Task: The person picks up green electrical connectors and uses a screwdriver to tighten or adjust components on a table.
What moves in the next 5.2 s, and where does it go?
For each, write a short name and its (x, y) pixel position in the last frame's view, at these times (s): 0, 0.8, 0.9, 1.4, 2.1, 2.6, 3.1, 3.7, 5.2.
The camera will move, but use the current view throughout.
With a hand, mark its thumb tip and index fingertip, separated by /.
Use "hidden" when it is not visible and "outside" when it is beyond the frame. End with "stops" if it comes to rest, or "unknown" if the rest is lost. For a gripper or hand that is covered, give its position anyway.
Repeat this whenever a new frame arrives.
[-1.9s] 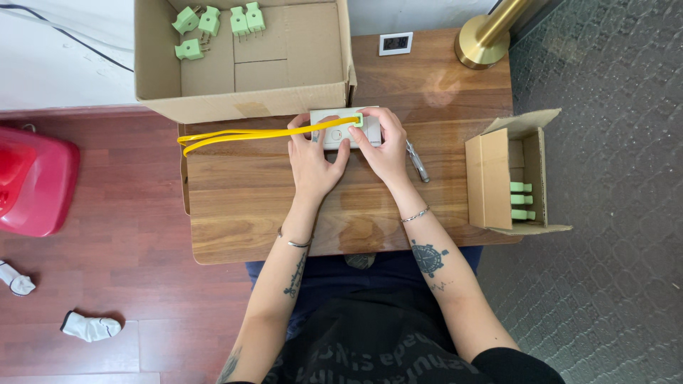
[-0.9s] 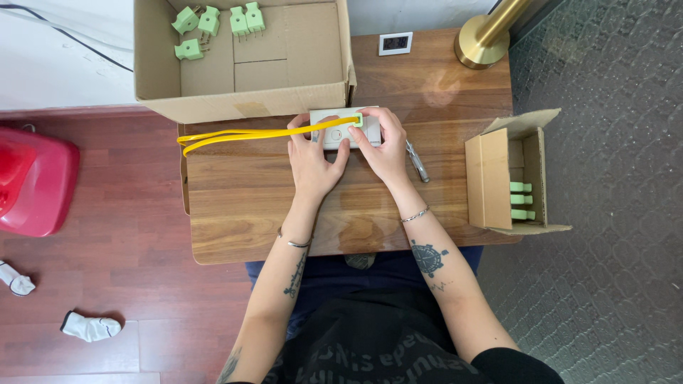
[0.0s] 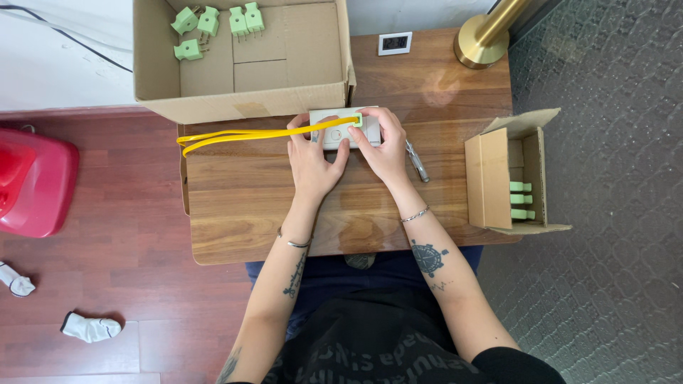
left hand: (349, 142)/(336, 119) (349, 142)/(335, 119) (350, 142)/(336, 120) (349, 142)/(336, 120) (349, 141)/(337, 120) (349, 140)/(339, 119) (343, 138)/(332, 112) (334, 130)/(318, 111) (341, 131)/(314, 116)

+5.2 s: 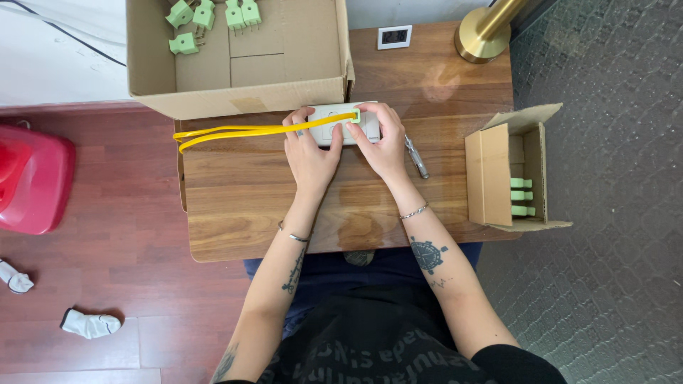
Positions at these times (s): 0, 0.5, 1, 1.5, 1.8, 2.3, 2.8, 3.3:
left hand: (339, 127)/(312, 111) (343, 130)/(324, 109) (350, 134)/(334, 109) stops

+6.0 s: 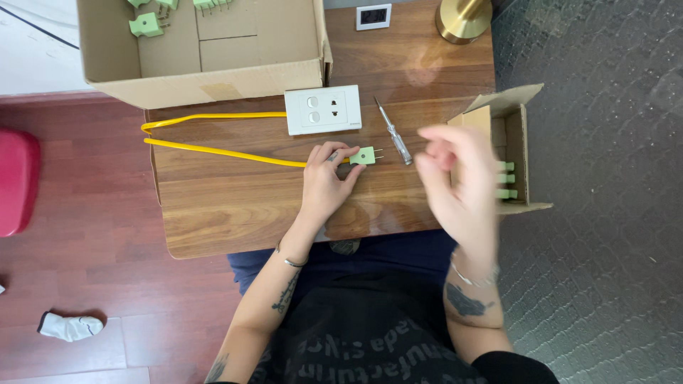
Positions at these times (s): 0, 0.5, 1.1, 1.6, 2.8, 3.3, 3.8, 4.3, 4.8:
clear-handled screwdriver: (394, 133) (396, 134) (399, 144) (382, 141) (373, 147) (376, 143) (371, 144) (369, 146) (375, 150)
right hand: (432, 160)/(430, 139) (397, 147)/(411, 148) (394, 141)/(404, 138) (375, 137)/(388, 132) (373, 144)/(361, 135) (364, 146)/(376, 137) (367, 151)/(364, 127) (373, 143)/(362, 140) (356, 156)/(368, 145)

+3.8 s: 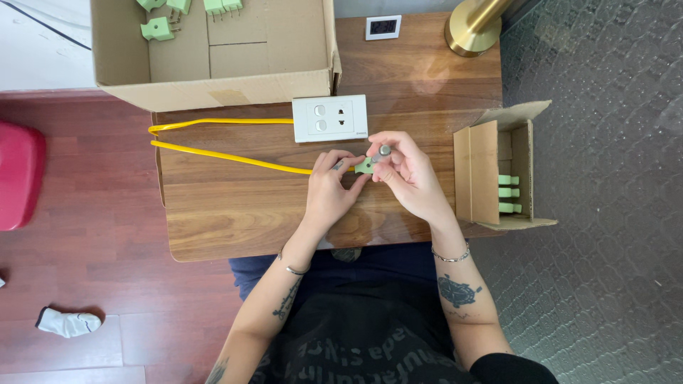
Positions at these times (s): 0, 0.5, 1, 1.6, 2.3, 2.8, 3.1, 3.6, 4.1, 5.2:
right hand: (375, 163)/(372, 139) (381, 155)/(370, 151) (364, 167)/(375, 157) (367, 168)/(370, 147) (369, 158)/(379, 151) (379, 157)/(374, 136) (366, 166)/(372, 155) (366, 167)/(371, 145) (376, 158)/(363, 154) (364, 168)/(366, 142)

